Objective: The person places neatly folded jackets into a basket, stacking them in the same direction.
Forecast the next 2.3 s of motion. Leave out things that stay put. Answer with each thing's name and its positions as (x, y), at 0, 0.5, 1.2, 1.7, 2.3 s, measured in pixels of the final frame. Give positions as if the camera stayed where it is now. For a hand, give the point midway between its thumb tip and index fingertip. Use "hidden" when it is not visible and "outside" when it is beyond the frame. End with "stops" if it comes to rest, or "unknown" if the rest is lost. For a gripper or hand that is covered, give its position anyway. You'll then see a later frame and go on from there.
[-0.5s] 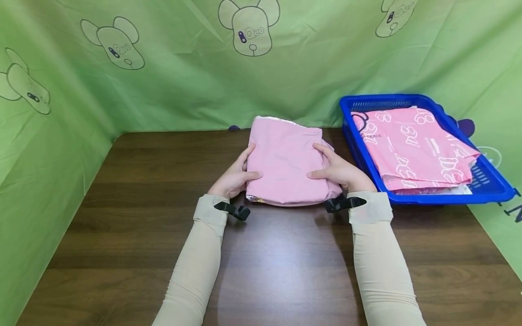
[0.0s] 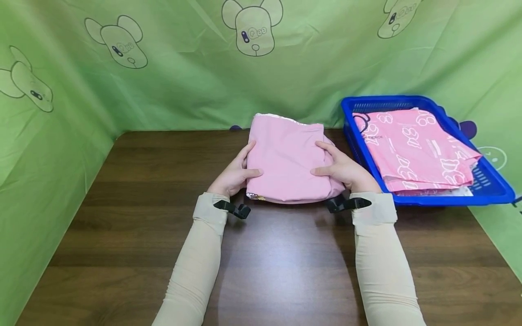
folded light pink jacket: (290, 158) (291, 155) (296, 148) (303, 143) (323, 138)
left hand: (272, 156) (273, 153) (276, 146) (278, 147) (299, 148)
right hand: (328, 155) (331, 151) (339, 143) (348, 138) (369, 133)

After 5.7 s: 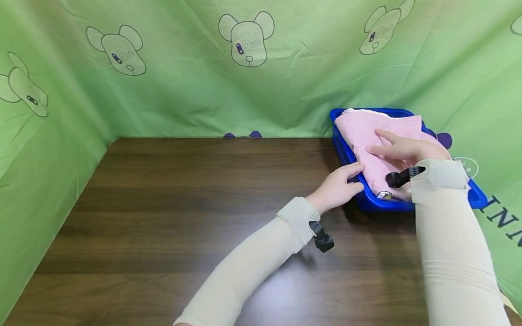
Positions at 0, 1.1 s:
left hand: (378, 174) (324, 183)

